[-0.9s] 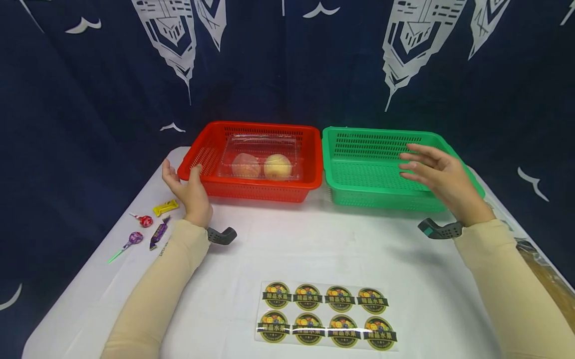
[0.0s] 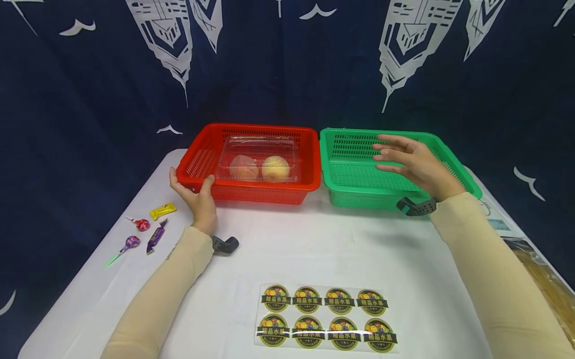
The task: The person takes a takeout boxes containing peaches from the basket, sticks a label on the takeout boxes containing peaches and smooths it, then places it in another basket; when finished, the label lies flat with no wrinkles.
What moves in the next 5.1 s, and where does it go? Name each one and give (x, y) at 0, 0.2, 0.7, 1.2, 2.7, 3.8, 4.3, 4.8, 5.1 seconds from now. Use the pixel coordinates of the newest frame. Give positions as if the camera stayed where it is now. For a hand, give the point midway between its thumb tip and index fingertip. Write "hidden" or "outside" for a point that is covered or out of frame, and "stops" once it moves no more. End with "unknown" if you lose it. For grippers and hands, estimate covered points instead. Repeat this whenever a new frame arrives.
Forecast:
right hand: (384, 144) (378, 144) (360, 144) (346, 141) (309, 134) (298, 143) (289, 154) (284, 161) (286, 159)

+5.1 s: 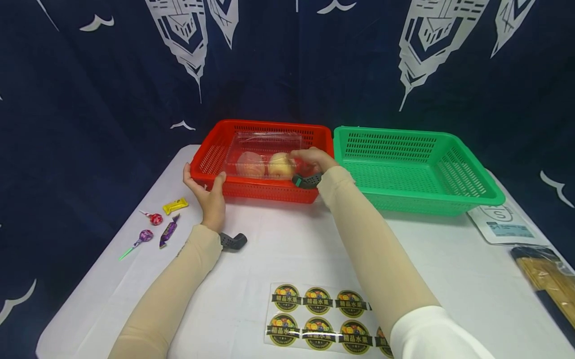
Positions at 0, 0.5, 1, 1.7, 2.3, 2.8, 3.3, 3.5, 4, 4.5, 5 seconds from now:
clear plastic box of two peaches: (264, 156) (261, 154) (258, 153) (260, 153) (275, 143) (289, 138) (306, 136) (315, 136) (332, 148) (340, 161) (337, 182)
right hand: (299, 157) (297, 151) (301, 137) (299, 137) (316, 127) (333, 122) (353, 124) (363, 127) (383, 138) (395, 152) (397, 174)

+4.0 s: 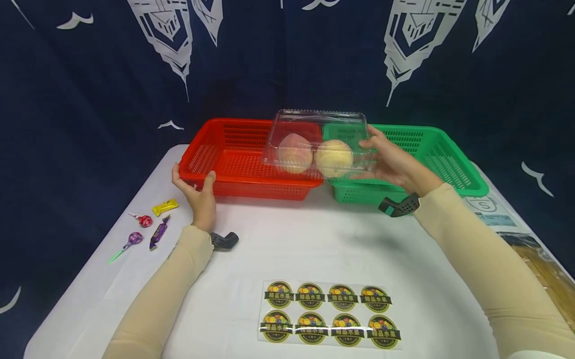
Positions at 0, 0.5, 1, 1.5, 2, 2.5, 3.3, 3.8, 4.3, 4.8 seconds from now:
clear plastic box of two peaches: (320, 145) (327, 157) (325, 178) (324, 201) (321, 219) (322, 232) (326, 227) stops
left hand: (200, 166) (200, 166) (200, 166) (200, 166) (200, 166) (199, 166) (200, 166) (198, 166) (207, 153) (265, 180)
right hand: (369, 134) (382, 147) (384, 169) (386, 191) (382, 210) (375, 221) (379, 218) (382, 215) (374, 213) (344, 233)

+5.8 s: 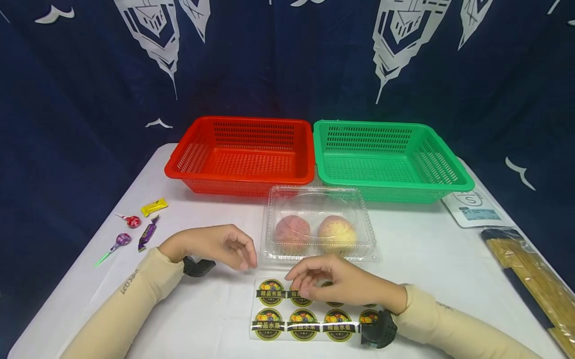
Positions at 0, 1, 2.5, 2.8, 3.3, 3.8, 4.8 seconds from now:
round black and gold fruit label: (270, 292) (270, 292) (273, 303) (272, 306) (274, 308) (276, 311) (273, 299)
left hand: (256, 268) (265, 285) (274, 285) (275, 285) (274, 283) (271, 283) (274, 310)
right hand: (302, 286) (290, 292) (280, 293) (277, 294) (279, 297) (285, 299) (285, 287)

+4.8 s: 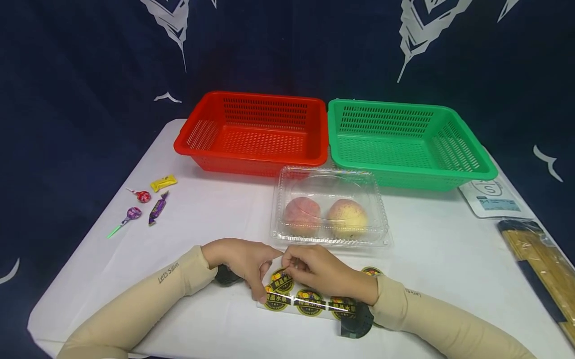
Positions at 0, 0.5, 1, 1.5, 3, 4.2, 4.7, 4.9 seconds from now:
round black and gold fruit label: (281, 281) (281, 278) (282, 278) (287, 277) (315, 237) (332, 192) stops
left hand: (281, 292) (281, 295) (275, 273) (272, 250) (298, 192) stops
right hand: (293, 270) (295, 269) (295, 270) (304, 274) (332, 234) (346, 193) stops

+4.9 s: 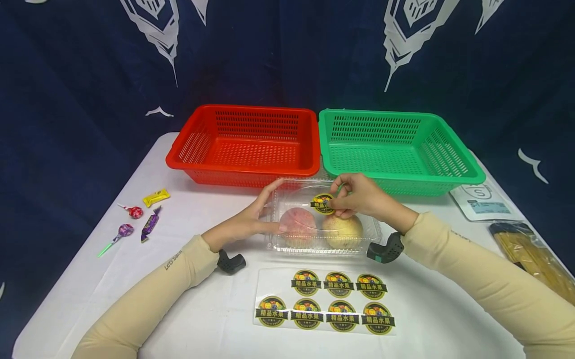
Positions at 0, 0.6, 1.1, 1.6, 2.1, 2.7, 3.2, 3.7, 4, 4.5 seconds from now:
left hand: (291, 200) (290, 200) (287, 201) (284, 202) (281, 205) (279, 205) (283, 212) stops
right hand: (335, 201) (335, 204) (339, 200) (378, 164) (465, 134) (529, 144) (500, 165) (477, 166) stops

